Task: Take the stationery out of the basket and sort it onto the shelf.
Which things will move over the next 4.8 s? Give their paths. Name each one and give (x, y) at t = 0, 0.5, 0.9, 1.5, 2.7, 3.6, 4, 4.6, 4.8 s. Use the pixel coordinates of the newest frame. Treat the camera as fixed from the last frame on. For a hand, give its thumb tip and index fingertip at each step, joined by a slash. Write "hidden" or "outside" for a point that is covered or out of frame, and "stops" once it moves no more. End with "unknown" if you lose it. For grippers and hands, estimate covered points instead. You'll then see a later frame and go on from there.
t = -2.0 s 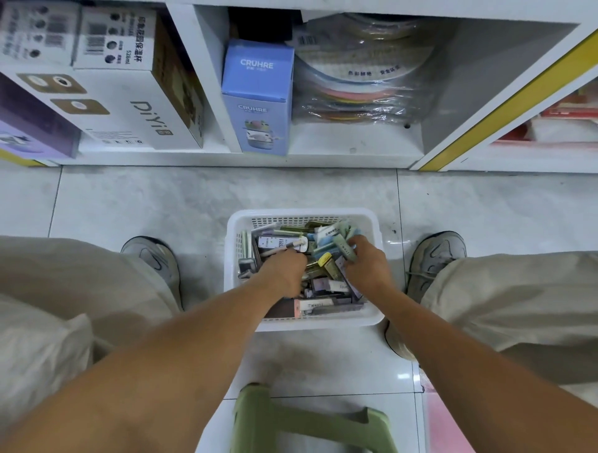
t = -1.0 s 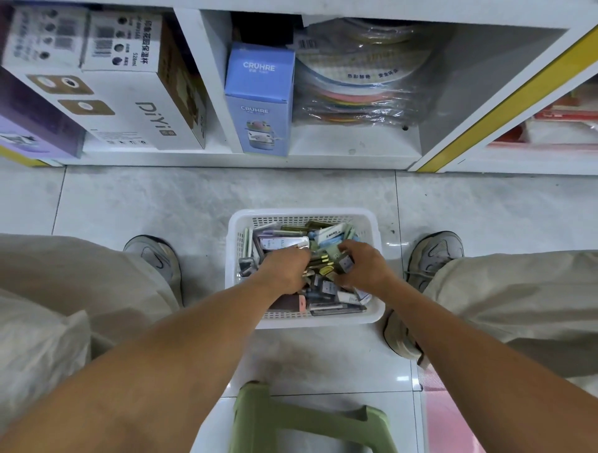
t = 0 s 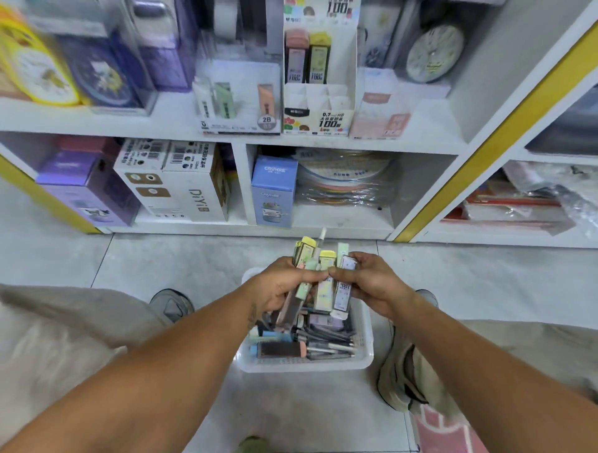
lavender pencil lead case: (343, 288) (363, 263) (370, 169) (337, 118) (348, 56) (342, 59) hidden hidden hidden
bundle of yellow-capped lead cases and stationery: (299, 276) (302, 227) (296, 147) (246, 85) (220, 46) (246, 42) (244, 45) (183, 34) (158, 29)
green eraser: (342, 254) (356, 225) (373, 117) (292, 102) (264, 46) (286, 42) (280, 48) (269, 43) (257, 52)
yellow-capped lead case: (325, 280) (330, 233) (328, 171) (279, 104) (255, 55) (278, 54) (272, 60) (216, 39) (194, 36)
green eraser: (306, 282) (309, 233) (304, 164) (259, 104) (232, 49) (257, 50) (252, 55) (196, 40) (171, 34)
pink-capped lead case: (288, 310) (291, 269) hidden hidden (242, 99) (264, 98) (242, 94) (208, 87) (199, 88)
left hand: (328, 279)/(323, 272) (338, 238)/(333, 224) (342, 168)/(342, 146) (294, 89)/(286, 85) (269, 29)/(255, 28) (290, 36)/(281, 28) (286, 45)/(280, 39) (227, 26)/(220, 25) (205, 20)/(198, 19)
right hand: (330, 275)/(332, 265) (343, 240)/(344, 228) (355, 127)/(358, 121) (280, 97)/(294, 81) (369, 46)/(346, 26) (352, 41)/(347, 41) (293, 31)/(298, 30) (289, 44)/(283, 26) (272, 46)/(271, 34)

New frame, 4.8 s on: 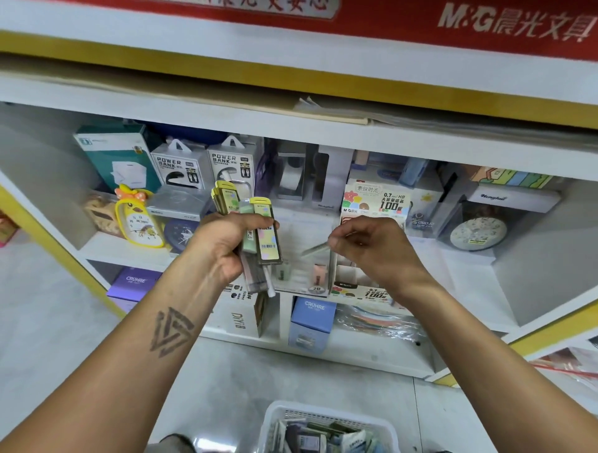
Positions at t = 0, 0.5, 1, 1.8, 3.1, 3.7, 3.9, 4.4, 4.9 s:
bundle of yellow-capped lead cases and stationery: (239, 229) (227, 232) (226, 235) (310, 248) (337, 256) (311, 253) (284, 244) (231, 235) (290, 244)
green eraser: (317, 248) (305, 252) (285, 265) hidden hidden hidden hidden (282, 263) (282, 263)
yellow-capped lead case: (266, 232) (254, 235) (253, 238) (340, 254) hidden (371, 240) stops
slim mechanical pencil: hidden hidden hidden hidden (348, 276) (355, 257) (364, 253) (313, 246) (413, 238)
pale pink mechanical pencil: hidden hidden hidden hidden hidden (327, 244) (301, 238) (251, 225) (317, 229)
green eraser: (249, 232) (237, 239) (235, 243) (317, 258) (340, 262) (314, 258) (286, 247) (233, 236) (290, 248)
pink-capped lead case: (263, 275) (241, 274) (265, 282) (310, 297) hidden (307, 296) (280, 286) (232, 275) (284, 286)
left hand: (279, 229)/(271, 215) (266, 231)/(258, 215) (263, 236)/(258, 220) (352, 254)/(349, 241) (369, 268)/(374, 258) (334, 267)/(345, 260) (307, 252)/(308, 239) (251, 240)/(258, 224) (311, 253)/(316, 241)
right hand: (331, 243)/(331, 239) (319, 250)/(308, 235) (294, 255)/(278, 244) (349, 227)/(352, 222) (363, 241)/(361, 243) (390, 216)/(385, 219) (394, 213)/(392, 212) (342, 218)/(344, 212) (451, 196)/(451, 196)

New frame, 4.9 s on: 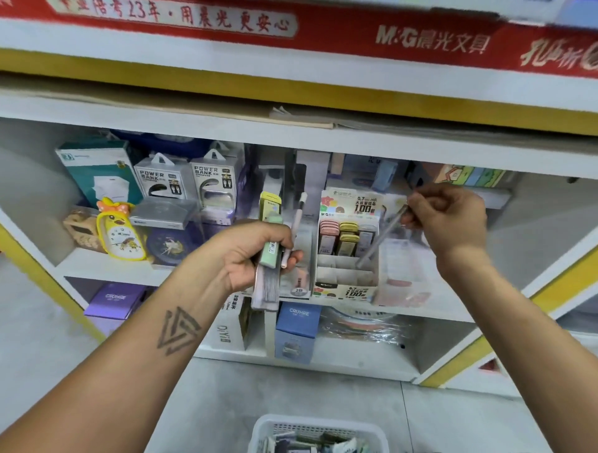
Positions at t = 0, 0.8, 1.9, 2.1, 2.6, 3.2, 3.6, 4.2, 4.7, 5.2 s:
bundle of yellow-capped lead cases and stationery: (269, 245) (344, 253) (353, 273) (357, 275) (355, 272) (361, 274) (351, 265) (264, 246) (213, 242) (208, 241)
slim mechanical pencil: (383, 234) (395, 232) hidden hidden (387, 232) stops
pale pink mechanical pencil: (294, 229) (367, 238) (382, 257) (386, 265) (421, 235) (397, 239) (392, 237) (393, 232) stops
green eraser: (270, 248) (346, 256) (356, 276) (362, 277) (358, 271) (364, 271) (360, 265) (330, 238) (288, 248) (269, 250)
pink-capped lead case: (265, 285) (342, 292) (348, 313) (351, 316) (353, 306) (358, 306) (351, 297) (274, 263) (224, 252) (220, 260)
left hand: (290, 252)/(294, 240) (363, 261)/(367, 250) (374, 286)/(380, 275) (383, 289)/(388, 278) (392, 267)/(380, 265) (384, 264)/(381, 267) (380, 248)/(377, 259) (291, 217)/(285, 229) (230, 225)/(234, 223) (229, 229)/(235, 236)
right hand: (413, 195)/(413, 195) (412, 215)/(411, 222) (400, 277)/(393, 275) (405, 233)/(403, 229) (435, 216)/(432, 216) (409, 222)/(405, 217) (403, 217)/(400, 215) (348, 232)/(347, 228) (305, 242)/(302, 234) (279, 241)/(276, 235)

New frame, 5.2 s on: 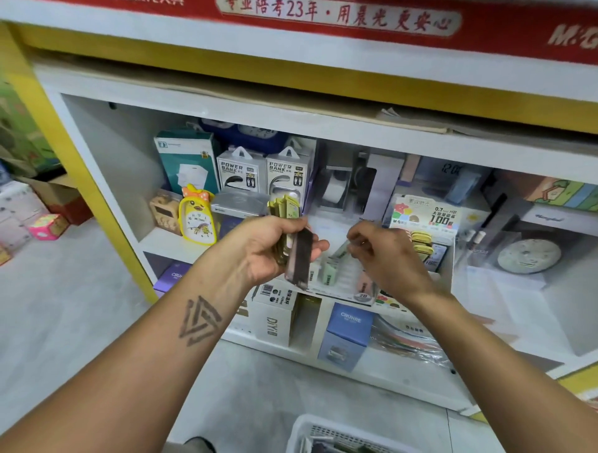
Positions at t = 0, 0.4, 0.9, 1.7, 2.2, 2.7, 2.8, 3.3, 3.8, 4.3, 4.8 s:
bundle of yellow-capped lead cases and stationery: (288, 235) (287, 237) (348, 236) (358, 243) (356, 243) (369, 251) (375, 256) (356, 241) (368, 249) (382, 263) (370, 252)
pink-capped lead case: (300, 256) (298, 260) (362, 269) (409, 247) (403, 248) (397, 245) (396, 246) (395, 252) stops
yellow-capped lead case: hidden hidden (363, 222) (374, 241) (370, 240) (389, 246) (396, 255) (462, 252) (432, 251) stops
yellow-capped lead case: hidden hidden hidden (360, 244) (358, 243) (373, 249) (382, 254) (369, 242) (385, 251) (404, 270) (439, 258)
left hand: (309, 227)/(314, 234) (305, 232)/(311, 233) (376, 244)/(377, 244) (376, 235)/(386, 246) (372, 237)/(382, 250) (391, 250)/(400, 256) (401, 258)/(408, 262) (375, 234)/(386, 243) (389, 248)/(399, 253) (418, 265)/(414, 267) (386, 230)/(400, 253)
right hand: (352, 244)/(349, 238) (343, 256)/(326, 250) (391, 245)/(389, 241) (430, 238)/(425, 239) (415, 234)/(416, 231) (416, 236)/(408, 237) (411, 228)/(407, 222) (470, 236)/(473, 231) (445, 240)/(445, 231) (422, 237)/(417, 230) (458, 247)/(446, 235)

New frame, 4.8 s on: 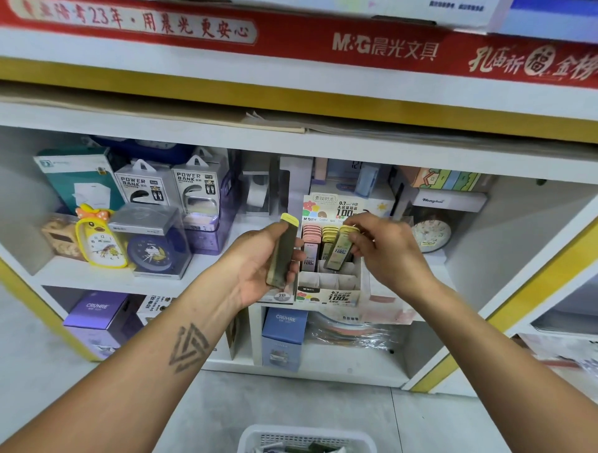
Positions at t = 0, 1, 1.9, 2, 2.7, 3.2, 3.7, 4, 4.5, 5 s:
bundle of yellow-capped lead cases and stationery: (282, 250) (345, 244) (330, 253) stops
left hand: (287, 228)/(304, 248) (311, 268)/(317, 262) (301, 301)/(317, 296) (300, 311)/(314, 310) outside outside outside outside outside outside
right hand: (356, 235)/(345, 225) (356, 223)/(352, 216) (353, 243)/(335, 239) (351, 257)/(333, 255) outside outside outside outside outside outside

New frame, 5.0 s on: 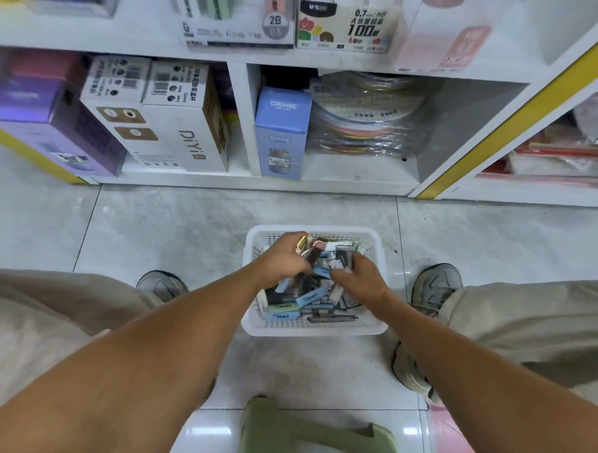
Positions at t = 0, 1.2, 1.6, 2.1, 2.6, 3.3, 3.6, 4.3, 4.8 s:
bunch of pencils and lead cases: (306, 252) (300, 267) (304, 267) (293, 261) (286, 266) (291, 237) (323, 188) outside outside
bunch of dark lead cases with white caps: (340, 266) (319, 282) (318, 287) (313, 282) (321, 258) (341, 239) (376, 183) outside outside
left hand: (308, 272)/(314, 252) (299, 232)/(308, 260) (316, 265)/(313, 264) (303, 243)/(310, 254) (294, 248)/(296, 253) (310, 225)/(304, 230) (354, 155)/(360, 174) outside outside
right hand: (330, 272)/(333, 263) (304, 275)/(308, 266) (306, 273)/(311, 265) (301, 273)/(301, 263) (307, 270)/(311, 263) (329, 229)/(333, 224) (360, 158)/(357, 153) outside outside

